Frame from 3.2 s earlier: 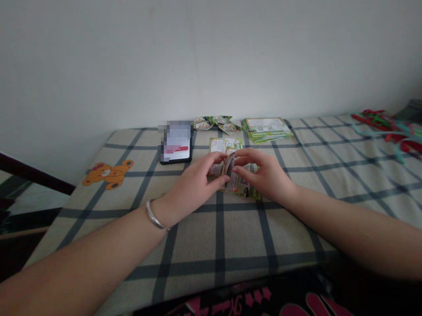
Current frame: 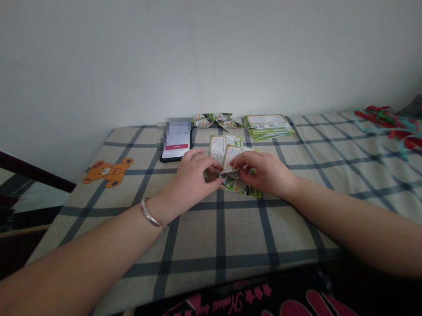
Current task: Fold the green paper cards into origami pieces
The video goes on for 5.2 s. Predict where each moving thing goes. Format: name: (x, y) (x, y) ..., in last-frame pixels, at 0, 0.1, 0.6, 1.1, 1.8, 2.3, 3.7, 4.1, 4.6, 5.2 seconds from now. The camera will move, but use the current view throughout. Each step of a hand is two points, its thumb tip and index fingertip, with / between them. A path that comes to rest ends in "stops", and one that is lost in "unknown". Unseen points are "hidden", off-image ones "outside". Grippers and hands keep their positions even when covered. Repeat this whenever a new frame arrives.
folded green printed paper card: (228, 174) (228, 174) (226, 175) (226, 170) (224, 169) (223, 172) (220, 176) (220, 176) (222, 176) (223, 177)
left hand: (221, 179)/(220, 171) (219, 177)/(220, 171) (216, 177)/(217, 175) (219, 178)/(220, 168) (213, 171)/(215, 170) (211, 170)/(213, 171) (208, 174)/(211, 176) (208, 174)/(211, 176) (209, 175)/(212, 176) (213, 178)/(216, 178)
right hand: (243, 171)/(234, 169) (243, 173)/(234, 171) (240, 177)/(233, 177) (240, 172)/(233, 168) (239, 175)/(235, 175) (238, 176)/(231, 175) (234, 180)/(223, 176) (233, 181)/(224, 180) (237, 178)/(228, 179) (236, 180)/(231, 183)

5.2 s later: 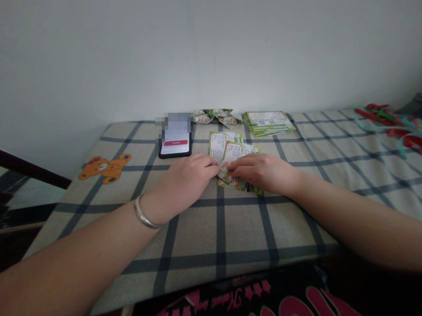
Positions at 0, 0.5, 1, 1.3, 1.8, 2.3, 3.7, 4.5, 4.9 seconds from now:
left hand: (213, 174)/(217, 174) (215, 179)/(223, 176) (216, 180)/(226, 175) (214, 177)/(224, 177) (213, 176)/(223, 170) (222, 180)/(227, 171) (219, 164)/(217, 156) (221, 163)/(220, 168) (217, 163)/(218, 163)
right hand: (237, 177)/(232, 179) (240, 175)/(233, 178) (242, 177)/(237, 179) (244, 176)/(236, 179) (234, 180)/(230, 176) (233, 178)/(235, 177) (237, 165)/(244, 164) (233, 168)/(242, 169) (233, 169)/(242, 169)

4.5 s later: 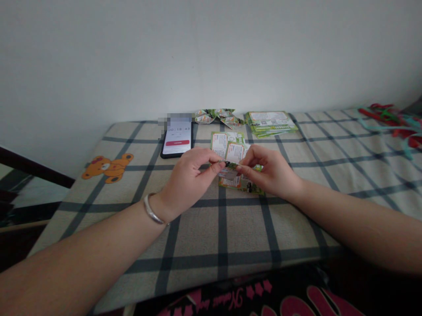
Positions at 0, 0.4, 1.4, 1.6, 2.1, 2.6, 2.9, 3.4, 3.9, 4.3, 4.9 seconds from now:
folded green printed paper card: (230, 169) (229, 170) (231, 168) (230, 169) (229, 175) (230, 166) (228, 166) (228, 167) (229, 178) (227, 181) (227, 182)
left hand: (223, 163)/(222, 168) (220, 164)/(221, 164) (226, 169)/(214, 179) (225, 167)/(213, 179) (224, 165)/(216, 179) (221, 162)/(221, 171) (226, 168)/(220, 175) (226, 168)/(223, 172) (221, 177)/(226, 175) (225, 189)/(226, 179) (220, 185)/(217, 182)
right hand: (236, 169)/(245, 170) (235, 170)/(245, 169) (238, 164)/(249, 163) (237, 165)/(248, 164) (234, 170)/(243, 168) (235, 171)/(242, 173) (234, 171)/(240, 174) (236, 168)/(241, 171) (239, 178)/(238, 176) (239, 182)/(232, 180) (240, 186)/(230, 183)

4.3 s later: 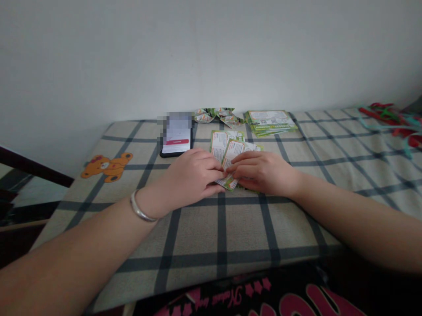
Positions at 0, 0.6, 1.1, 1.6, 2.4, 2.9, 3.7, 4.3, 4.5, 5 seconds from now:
folded green printed paper card: (226, 180) (226, 180) (225, 180) (224, 180) (224, 178) (224, 177) (226, 179) (227, 172) stops
left hand: (225, 188)/(225, 177) (219, 183)/(217, 180) (218, 181)/(214, 178) (218, 181)/(212, 180) (219, 179)/(212, 181) (216, 177)/(213, 179) (215, 175)/(212, 178) (222, 173)/(216, 176) stops
right hand: (238, 181)/(231, 179) (240, 185)/(229, 181) (236, 185)/(227, 178) (235, 188)/(226, 180) (236, 183)/(229, 181) (233, 183)/(227, 176) (236, 175)/(240, 178) (236, 172)/(238, 172) (233, 174)/(232, 173) (229, 172)/(231, 175)

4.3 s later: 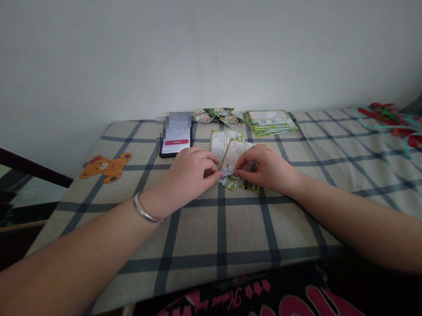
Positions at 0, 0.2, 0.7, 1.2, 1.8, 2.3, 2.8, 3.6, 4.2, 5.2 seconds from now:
left hand: (222, 173)/(215, 177) (222, 173)/(216, 177) (222, 176)/(215, 180) (222, 174)/(216, 179) (219, 174)/(211, 176) (220, 175)/(213, 176) (217, 176)/(218, 170) (216, 178)/(226, 178) (213, 178)/(226, 179) (209, 179)/(219, 184)
right hand: (236, 172)/(237, 172) (233, 175)/(232, 173) (229, 173)/(231, 175) (234, 171)/(236, 172) (233, 169)/(231, 168) (233, 173)/(234, 172) (233, 172)/(233, 172) (234, 177)/(228, 177) (237, 178)/(231, 180) unknown

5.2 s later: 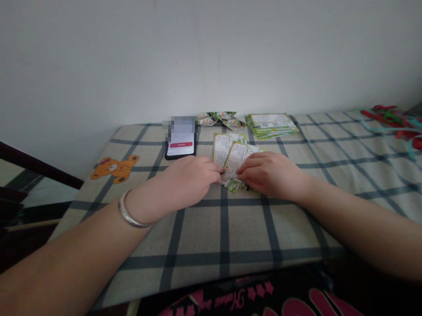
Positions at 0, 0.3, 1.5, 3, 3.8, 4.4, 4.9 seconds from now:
left hand: (212, 179)/(222, 185) (207, 181)/(220, 185) (222, 178)/(230, 169) (223, 168)/(219, 168) (224, 178)/(228, 180) (216, 173)/(223, 179) (224, 184)/(226, 180)

